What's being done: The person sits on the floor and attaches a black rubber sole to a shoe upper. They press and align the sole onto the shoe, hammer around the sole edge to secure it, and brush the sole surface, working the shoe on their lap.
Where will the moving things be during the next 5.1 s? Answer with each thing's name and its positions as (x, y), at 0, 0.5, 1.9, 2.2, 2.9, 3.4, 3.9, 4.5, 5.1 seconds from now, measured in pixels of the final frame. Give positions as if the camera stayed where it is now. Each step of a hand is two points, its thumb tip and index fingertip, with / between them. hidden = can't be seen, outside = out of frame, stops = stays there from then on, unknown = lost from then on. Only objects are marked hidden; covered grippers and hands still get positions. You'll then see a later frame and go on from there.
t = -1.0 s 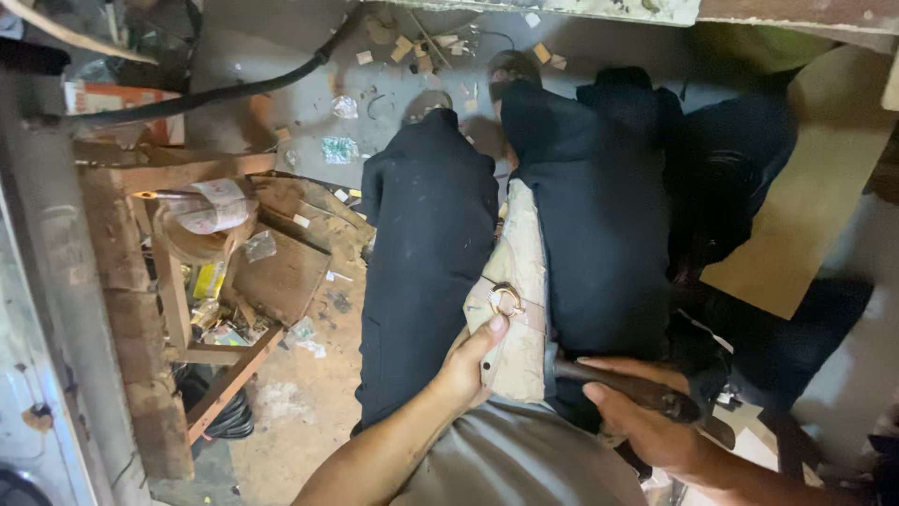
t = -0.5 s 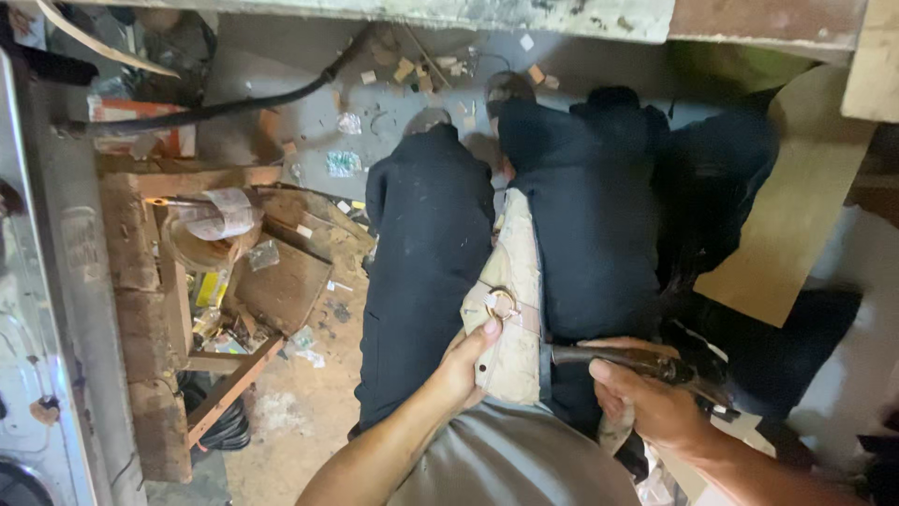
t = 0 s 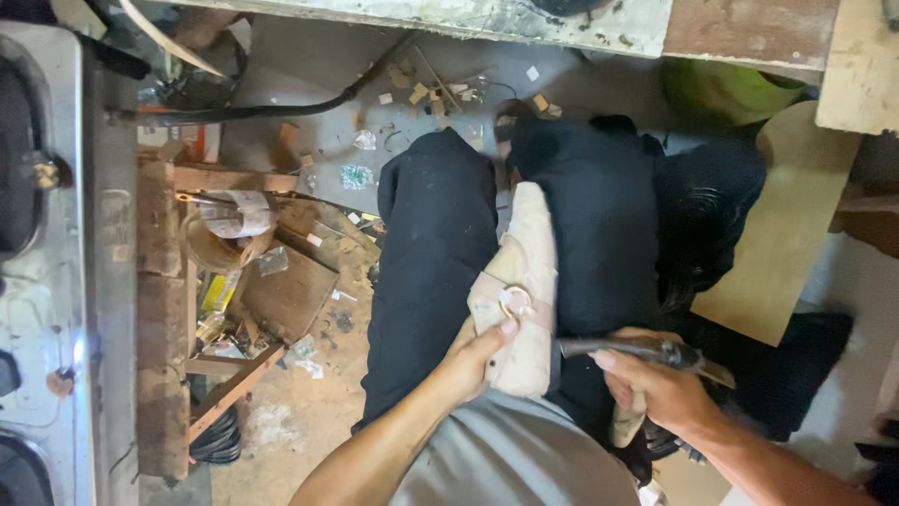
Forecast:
left hand: (516, 324)/(531, 297) (466, 332)/(454, 251) (468, 218)/(463, 188) (468, 210)/(463, 185) (475, 215)/(469, 190) (507, 253)/(508, 168) (504, 257)/(510, 178) (501, 259)/(495, 184) (523, 261)/(543, 161)
right hand: (600, 358)/(612, 383) (574, 373)/(581, 356) (658, 445)/(645, 384) (653, 361)/(643, 327) (575, 318)/(592, 292) (724, 432)/(703, 384) (619, 334)/(625, 326) (657, 404)/(673, 356) (652, 335)/(650, 317)

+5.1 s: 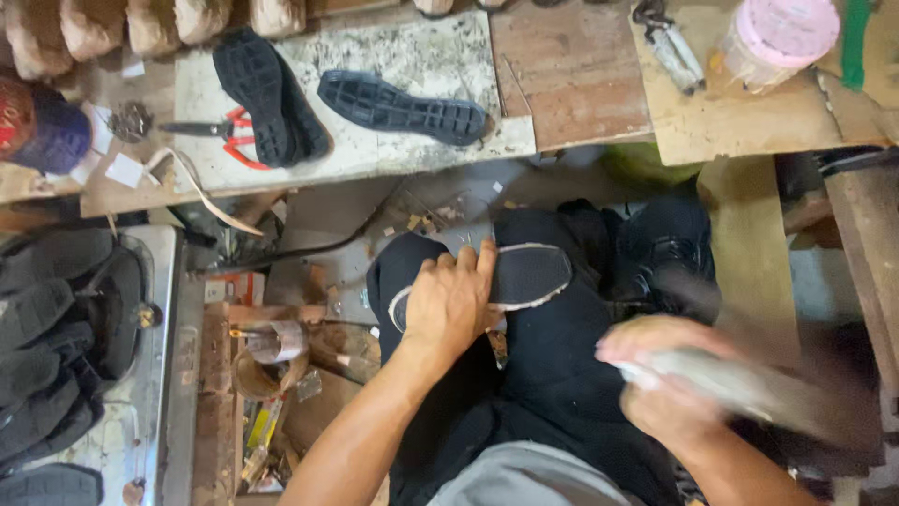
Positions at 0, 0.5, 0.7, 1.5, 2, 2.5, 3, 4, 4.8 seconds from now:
left hand: (496, 318)/(484, 237) (493, 314)/(483, 245) (495, 315)/(483, 246) (492, 310)/(485, 234) (496, 313)/(489, 236) (480, 316)/(484, 227) (448, 307)/(410, 260) (447, 302)/(416, 264) (432, 302)/(412, 269)
right hand: (589, 341)/(590, 330) (630, 334)/(629, 338) (664, 370)/(666, 335) (626, 370)/(627, 363) (646, 352)/(649, 326) (572, 355)/(586, 342) (600, 335)/(617, 302) (563, 298)/(574, 270) (555, 210)/(558, 170)

